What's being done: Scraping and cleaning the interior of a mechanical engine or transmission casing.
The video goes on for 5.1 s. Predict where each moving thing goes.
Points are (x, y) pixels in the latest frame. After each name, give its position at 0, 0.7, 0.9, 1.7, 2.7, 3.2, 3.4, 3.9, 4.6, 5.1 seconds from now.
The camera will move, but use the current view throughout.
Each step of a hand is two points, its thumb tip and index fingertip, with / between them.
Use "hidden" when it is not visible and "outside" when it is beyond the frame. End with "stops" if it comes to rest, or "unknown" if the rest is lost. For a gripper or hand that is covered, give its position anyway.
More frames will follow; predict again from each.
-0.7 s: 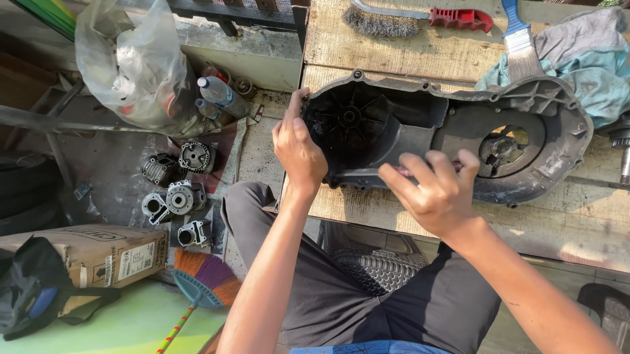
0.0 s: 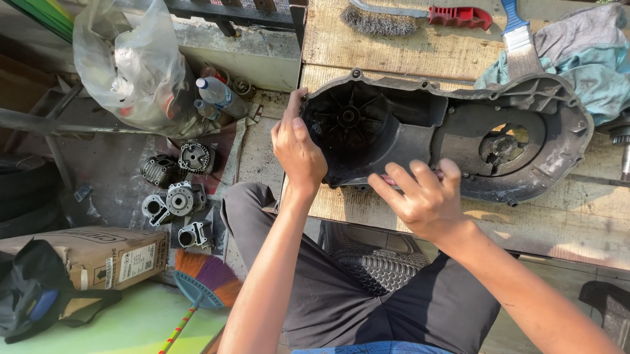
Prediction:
small knife with pink handle: (386, 179) (389, 182) (376, 185) (399, 178) (392, 165) (393, 155) (397, 160) (395, 164) (393, 166) (352, 205)
right hand: (380, 179)/(374, 173) (383, 180)/(377, 176) (374, 184)/(375, 183) (403, 175)/(391, 169) (398, 159)/(380, 153) (396, 153)/(383, 150) (397, 156)/(387, 155) (394, 163)/(385, 156) (396, 174)/(386, 166) (358, 225)/(355, 199)

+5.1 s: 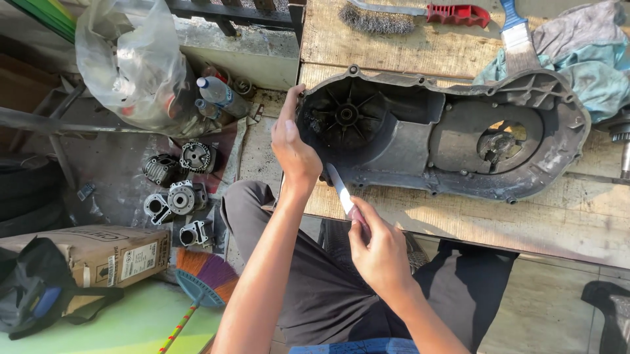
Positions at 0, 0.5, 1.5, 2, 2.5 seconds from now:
small knife with pink handle: (349, 205) (354, 194) (335, 196) (335, 195) (364, 186)
left hand: (288, 121)/(300, 86) (287, 125)/(298, 81) (290, 118)/(312, 81) (291, 116)/(311, 82) (288, 119)/(304, 85)
right hand: (356, 225)/(352, 199) (361, 205)/(352, 188) (344, 211)/(341, 188) (349, 203)/(344, 185) (374, 195)/(367, 176)

